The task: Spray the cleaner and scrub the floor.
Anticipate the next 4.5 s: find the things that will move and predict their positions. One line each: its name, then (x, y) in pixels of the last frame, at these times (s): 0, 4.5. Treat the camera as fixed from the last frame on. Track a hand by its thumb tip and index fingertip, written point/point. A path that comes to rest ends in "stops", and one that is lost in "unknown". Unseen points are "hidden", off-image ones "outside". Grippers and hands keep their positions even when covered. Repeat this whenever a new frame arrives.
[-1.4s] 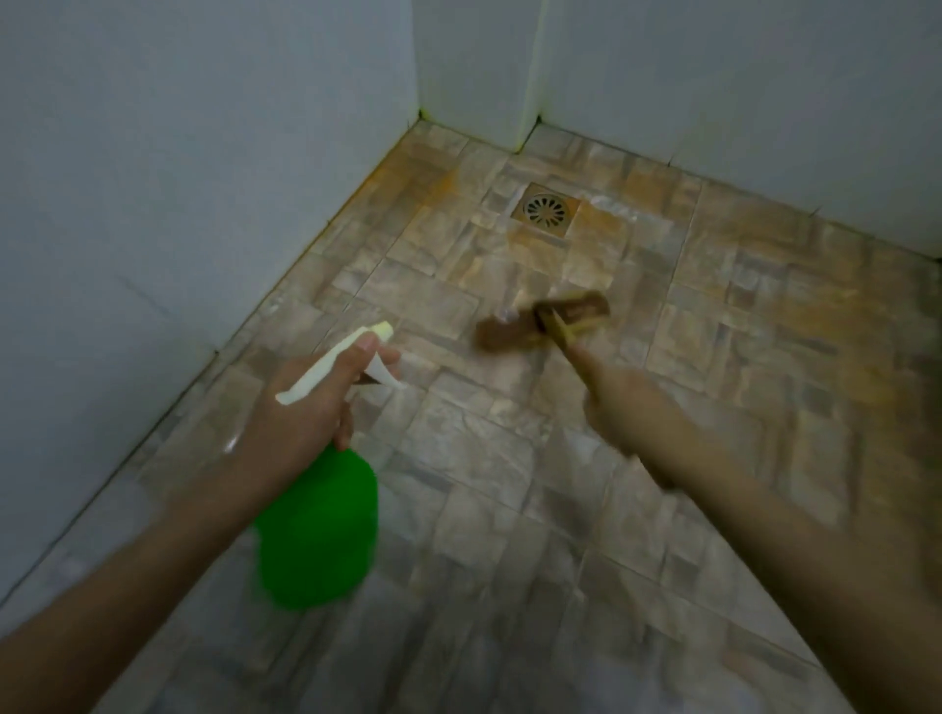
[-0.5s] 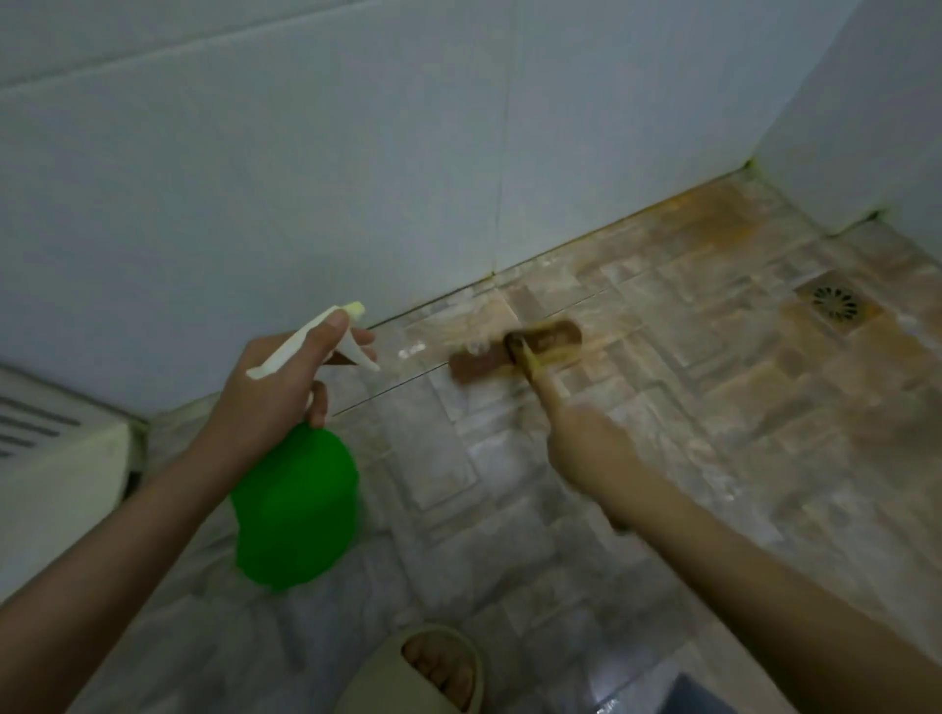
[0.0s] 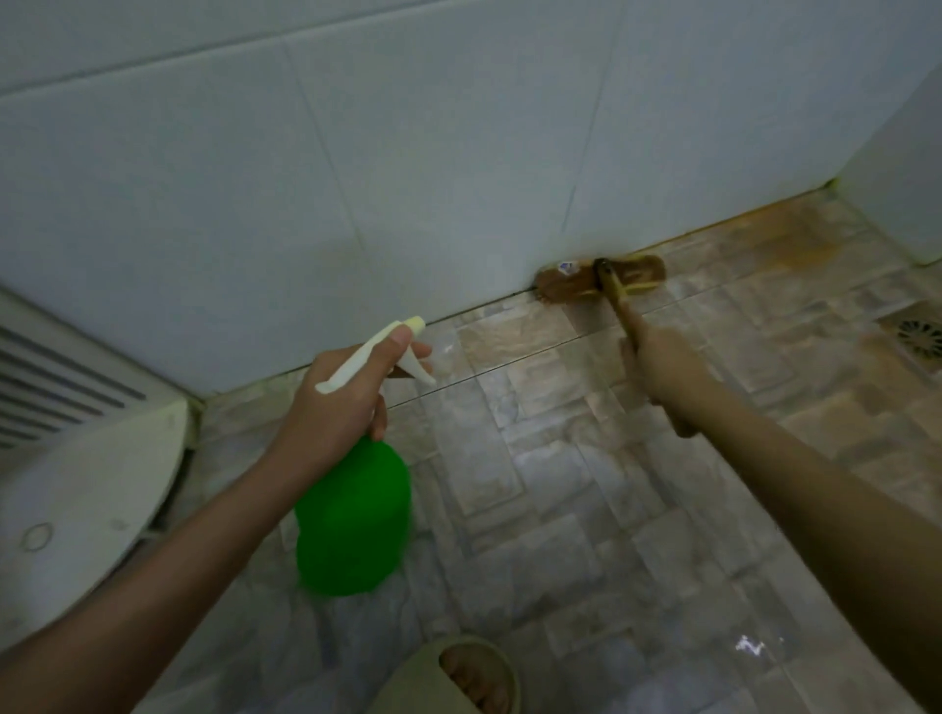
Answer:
green spray bottle with white trigger: (356, 477) outside
brown scrub brush with handle: (605, 280) outside
left hand: (404, 316)/(436, 336) outside
right hand: (625, 340)/(620, 296) outside

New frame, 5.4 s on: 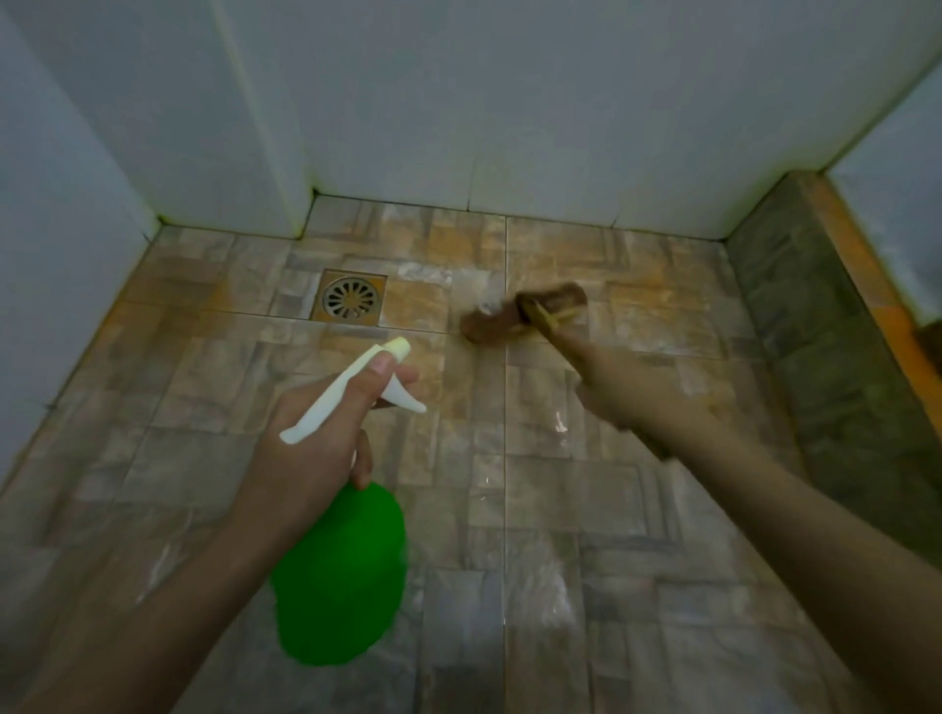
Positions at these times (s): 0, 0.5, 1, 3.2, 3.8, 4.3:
green spray bottle with white trigger: (341, 527) (122, 559) outside hidden outside outside
brown scrub brush with handle: (530, 314) (414, 315) (286, 317) hidden (168, 294) (178, 268)

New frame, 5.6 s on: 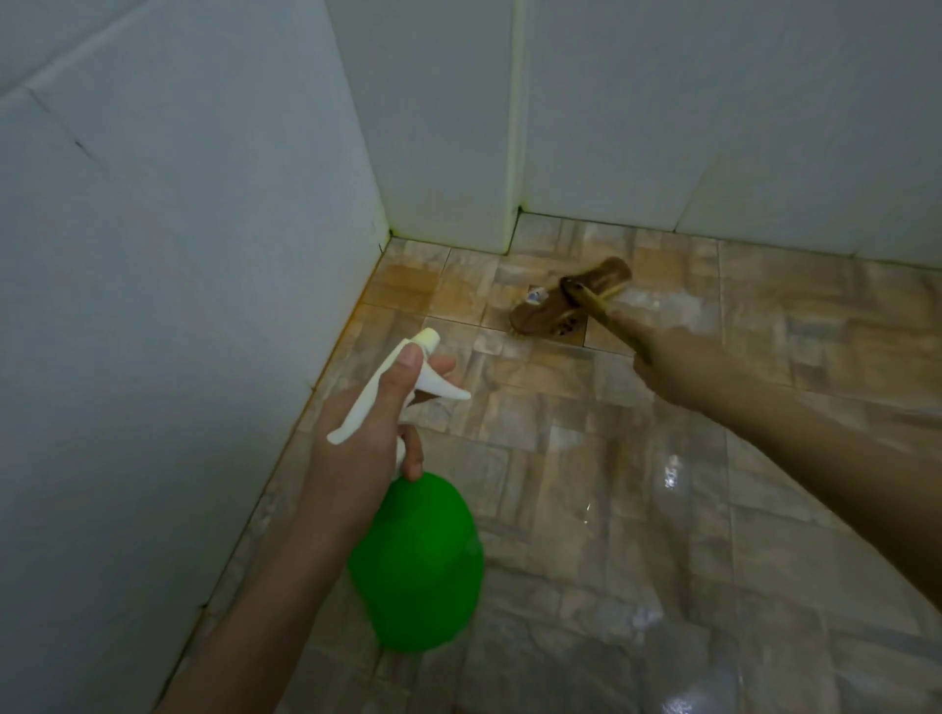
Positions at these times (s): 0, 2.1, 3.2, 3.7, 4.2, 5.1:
green spray bottle with white trigger: (412, 518) hidden hidden hidden (479, 518) (445, 652)
brown scrub brush with handle: (575, 296) hidden hidden hidden (651, 340) (632, 431)

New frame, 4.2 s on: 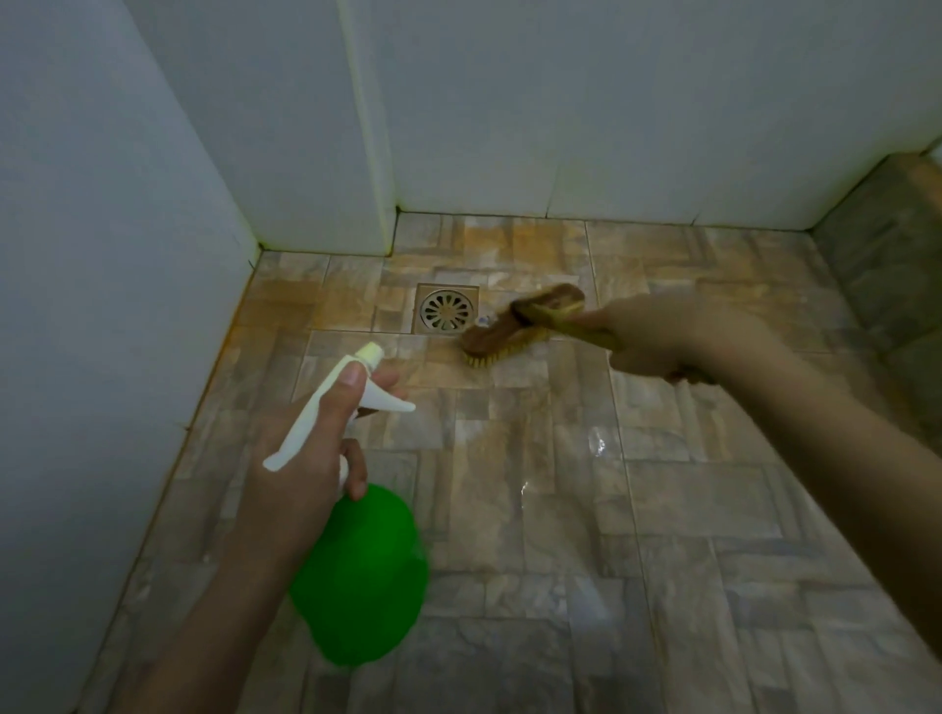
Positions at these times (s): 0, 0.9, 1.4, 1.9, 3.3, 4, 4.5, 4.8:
green spray bottle with white trigger: (358, 530) (328, 685) (304, 703) (352, 670) (650, 397) (613, 380) (588, 394) (591, 408)
brown scrub brush with handle: (528, 319) (519, 409) (498, 401) (572, 409) (811, 268) (686, 217) (691, 232) (707, 220)
left hand: (358, 359)/(395, 365) (347, 454)/(400, 462) (304, 468)/(373, 467) (386, 437)/(437, 453) (698, 262)/(732, 280) (649, 232)/(653, 270) (621, 269)/(646, 286) (630, 269)/(644, 311)
right hand: (613, 343)/(543, 297) (640, 481)/(544, 429) (579, 463)/(499, 383) (658, 474)/(590, 398) (838, 342)/(821, 272) (719, 287)/(698, 217) (729, 282)/(710, 257) (736, 270)/(722, 239)

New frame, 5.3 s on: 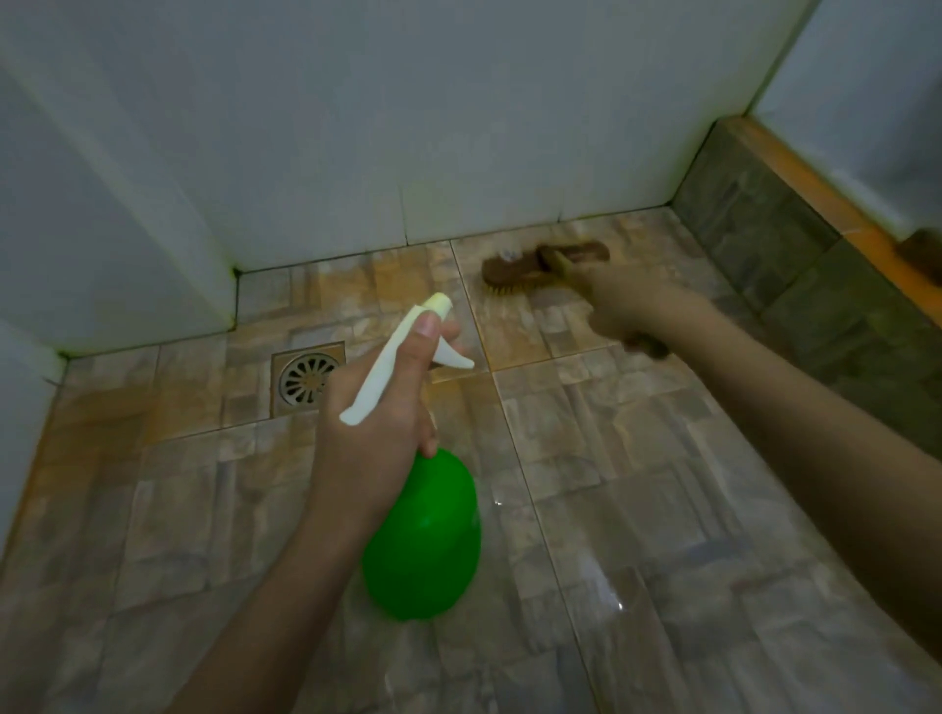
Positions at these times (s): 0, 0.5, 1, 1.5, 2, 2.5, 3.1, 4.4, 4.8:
green spray bottle with white trigger: (419, 489) (415, 476) (433, 526) (383, 582) (249, 625) (113, 663) (36, 700) outside outside
brown scrub brush with handle: (551, 265) (610, 278) (635, 273) (554, 321) (465, 337) (431, 263) (344, 309) (53, 427) (89, 456)
left hand: (432, 309)/(480, 325) (413, 306)/(459, 309) (436, 329)/(483, 345) (367, 368)/(408, 360) (205, 397)/(295, 389) (94, 403)/(154, 419) (15, 455)/(38, 480) outside outside
right hand: (602, 311)/(564, 270) (670, 343)/(628, 282) (701, 338)/(660, 279) (672, 358)/(592, 317) (580, 368)/(503, 328) (480, 332)/(434, 250) (375, 364)/(373, 325) (227, 433)/(160, 403) (196, 396)/(140, 398)

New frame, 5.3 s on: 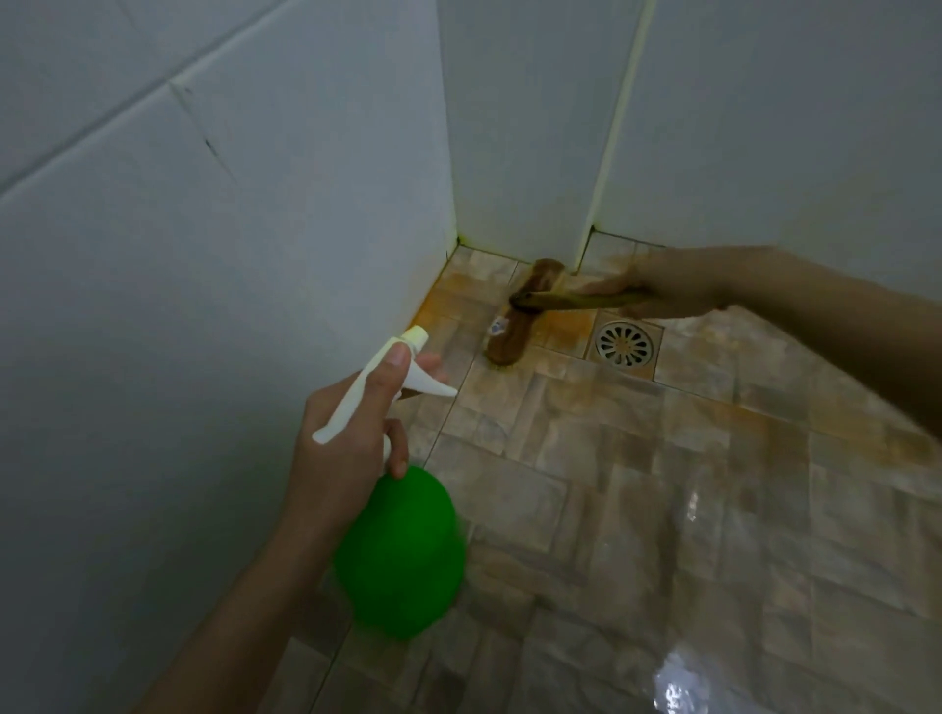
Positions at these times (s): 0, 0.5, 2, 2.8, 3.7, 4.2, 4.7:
green spray bottle with white trigger: (399, 511) (424, 523) (378, 528) (414, 543) (506, 559) (482, 562) (494, 630)
brown scrub brush with handle: (527, 308) (535, 307) (448, 285) (453, 298) (851, 291) (662, 312) (686, 411)
left hand: (391, 345)/(432, 365) (423, 357)/(462, 375) (367, 368)/(411, 382) (402, 378)/(449, 388) (518, 395)/(558, 398) (497, 396)/(538, 404) (546, 447)/(578, 463)
right hand: (620, 307)/(576, 291) (617, 315)/(576, 298) (530, 305)/(498, 277) (526, 314)/(497, 290) (885, 377)/(883, 325) (695, 378)/(668, 293) (747, 491)/(692, 404)

